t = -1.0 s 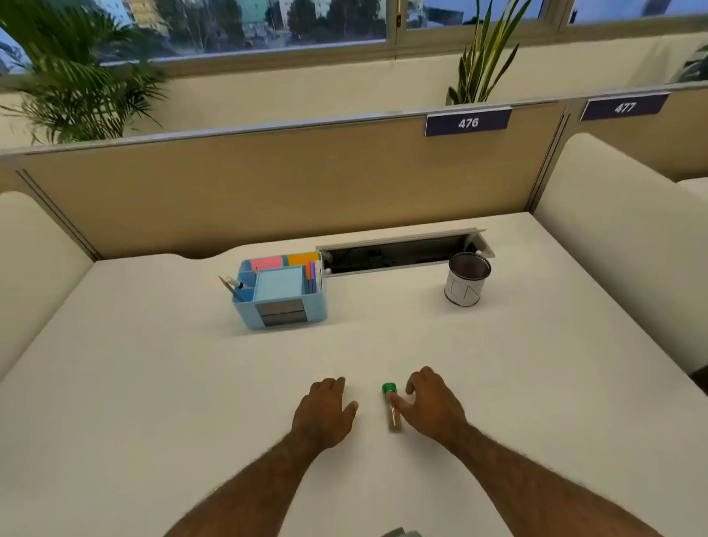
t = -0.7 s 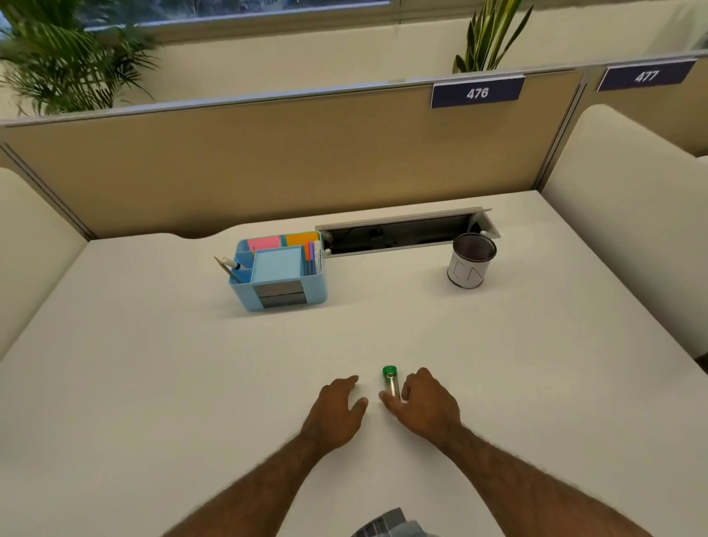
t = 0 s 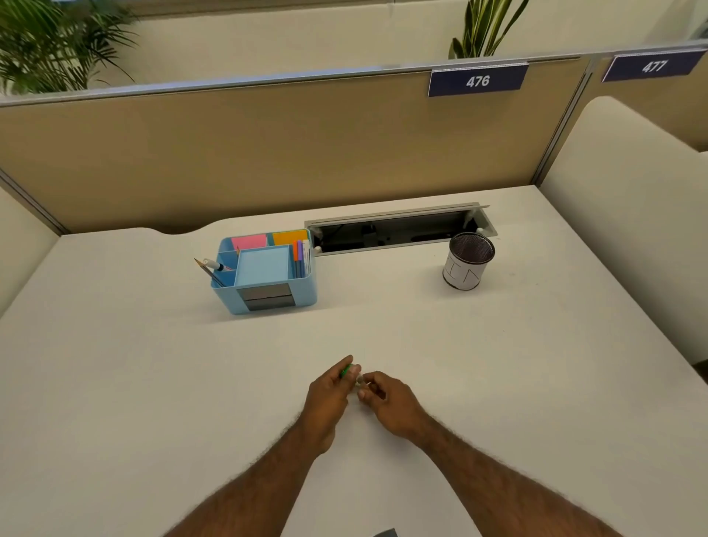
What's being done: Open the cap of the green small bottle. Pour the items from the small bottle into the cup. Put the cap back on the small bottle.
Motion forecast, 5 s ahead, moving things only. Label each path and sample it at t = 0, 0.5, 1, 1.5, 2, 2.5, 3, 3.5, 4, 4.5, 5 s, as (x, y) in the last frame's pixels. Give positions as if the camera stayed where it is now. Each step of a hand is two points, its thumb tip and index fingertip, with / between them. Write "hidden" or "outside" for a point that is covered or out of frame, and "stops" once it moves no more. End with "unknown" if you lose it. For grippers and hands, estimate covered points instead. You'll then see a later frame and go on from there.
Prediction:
small clear bottle: (362, 381) (360, 373) (360, 365) (367, 357) (467, 249) (483, 247) (480, 236) (475, 229) (427, 279) (373, 355) (365, 358)
green bottle cap: (345, 372) (345, 363) (345, 353) (345, 344) (342, 345) (343, 350) (343, 350) (343, 350) (341, 348) (343, 350) (346, 353)
left hand: (357, 369)/(353, 357) (351, 359)/(352, 350) (357, 347)/(355, 337) (343, 335)/(349, 338) (341, 335)/(346, 339) (341, 338)/(344, 341) (342, 340)/(344, 342) (341, 341)/(345, 343) (338, 340)/(345, 342) (340, 343)/(341, 342) (343, 343)/(343, 341)
right hand: (360, 390)/(359, 387) (354, 374)/(355, 386) (356, 370)/(350, 363) (368, 369)/(363, 355) (466, 258)/(477, 242) (495, 253)/(493, 236) (489, 244)/(486, 223) (480, 234)/(483, 225) (428, 285)/(432, 282) (377, 361)/(380, 354) (362, 362)/(369, 357)

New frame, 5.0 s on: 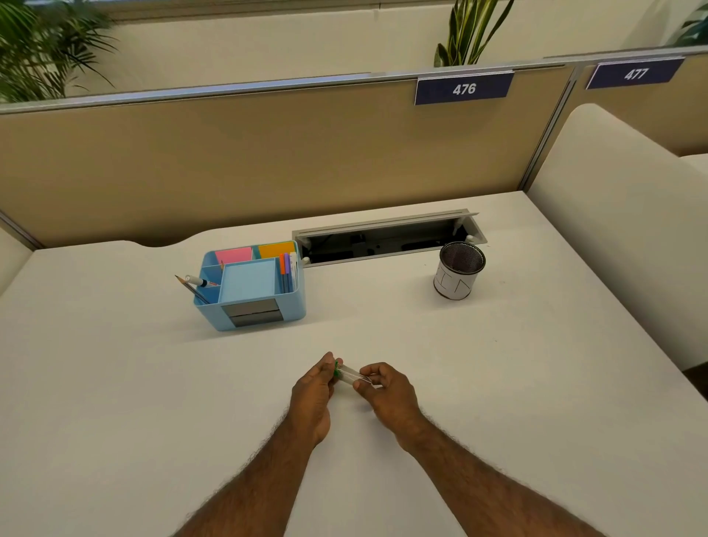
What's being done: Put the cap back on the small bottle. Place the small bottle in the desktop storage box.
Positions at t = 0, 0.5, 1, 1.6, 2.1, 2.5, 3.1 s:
small clear bottle: (356, 376) (355, 375) (354, 375) (349, 362) (351, 359) (345, 357) (295, 326)
green bottle cap: (336, 370) (336, 370) (334, 371) (336, 356) (338, 346) (329, 341) (286, 306)
left hand: (333, 360)/(334, 357) (333, 361)/(336, 358) (332, 361)/(337, 364) (330, 346)/(336, 337) (333, 344)/(340, 332) (320, 343)/(331, 333) (276, 298)/(276, 287)
right hand: (353, 381)/(360, 375) (352, 381)/(357, 371) (352, 385)/(352, 366) (356, 367)/(356, 363) (361, 352)/(349, 365) (350, 348)/(334, 367) (279, 317)/(287, 300)

